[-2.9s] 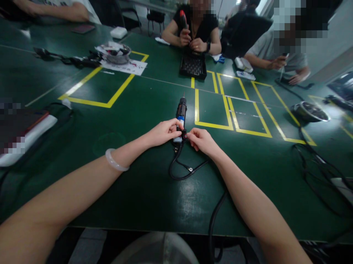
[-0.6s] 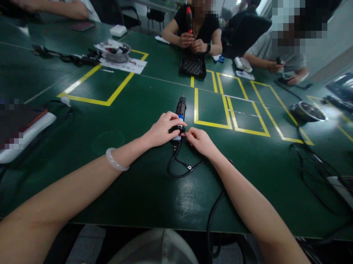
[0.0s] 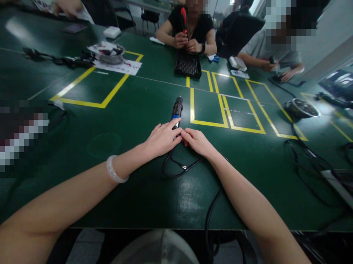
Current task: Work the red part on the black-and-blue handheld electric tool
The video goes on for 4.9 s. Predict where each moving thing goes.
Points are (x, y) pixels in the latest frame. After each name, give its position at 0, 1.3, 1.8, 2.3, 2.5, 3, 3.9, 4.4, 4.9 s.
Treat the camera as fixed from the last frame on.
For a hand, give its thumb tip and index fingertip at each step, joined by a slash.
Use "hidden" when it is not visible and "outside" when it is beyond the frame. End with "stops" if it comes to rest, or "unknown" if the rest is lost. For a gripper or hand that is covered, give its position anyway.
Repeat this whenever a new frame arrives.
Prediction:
black-and-blue corded electric screwdriver: (175, 120) hidden (99, 89) (118, 97) (138, 103) (172, 120) stops
right hand: (181, 132)/(185, 142) (191, 127)/(192, 133) (189, 127)/(190, 133) (189, 128)/(190, 133) (189, 127)/(190, 132) (176, 137)/(180, 133) (186, 135)/(184, 131) (188, 136)/(187, 134) (184, 137)/(184, 135)

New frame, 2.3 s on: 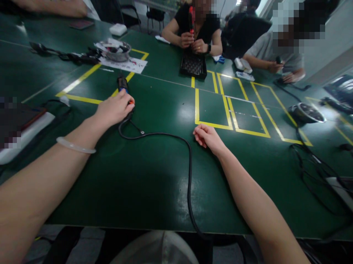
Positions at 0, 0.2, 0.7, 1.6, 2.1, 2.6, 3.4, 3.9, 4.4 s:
black-and-blue corded electric screwdriver: (124, 95) (144, 102) (177, 120) stops
left hand: (138, 106)/(136, 105) (153, 116)/(151, 114) (181, 139)/(182, 135) (175, 138)/(182, 127) (176, 139)/(182, 128) (176, 139)/(181, 127) (176, 139)/(182, 127) (180, 140)/(186, 131) (182, 139)/(180, 136)
right hand: (194, 129)/(195, 134) (195, 128)/(196, 133) (181, 137)/(185, 134) (191, 136)/(189, 132) (193, 137)/(191, 135) (189, 138)/(189, 136) (183, 140)/(182, 135) (188, 140)/(187, 133) (193, 135)/(192, 131)

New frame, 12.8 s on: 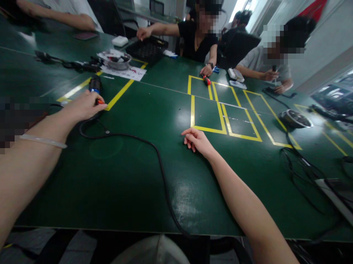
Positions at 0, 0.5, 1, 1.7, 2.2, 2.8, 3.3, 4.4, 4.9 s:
black-and-blue corded electric screwdriver: hidden (98, 95) (121, 106) (168, 122) (170, 123) (172, 125) (171, 125) stops
right hand: (185, 135)/(182, 135) (185, 136)/(182, 136) (186, 136)/(182, 135) (177, 144)/(176, 139) (174, 142)/(176, 139) (173, 142)/(177, 136) (182, 136)/(183, 135) (175, 141)/(177, 140) (173, 141)/(178, 139)

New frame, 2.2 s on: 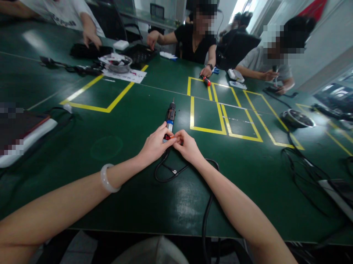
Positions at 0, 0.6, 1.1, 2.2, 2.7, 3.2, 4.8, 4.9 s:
black-and-blue corded electric screwdriver: (169, 124) (171, 126) (170, 126) (168, 126) (168, 126) (168, 127) hidden (106, 97)
left hand: (174, 139)/(172, 138) (173, 140)/(175, 138) (171, 143)/(175, 133) (172, 146)/(171, 127) stops
right hand: (173, 143)/(176, 140) (172, 143)/(176, 137) (181, 137)/(182, 136) (174, 142)/(176, 141) (173, 142)/(177, 140) (173, 141)/(175, 140) (183, 137)/(181, 137) (183, 137)/(181, 137)

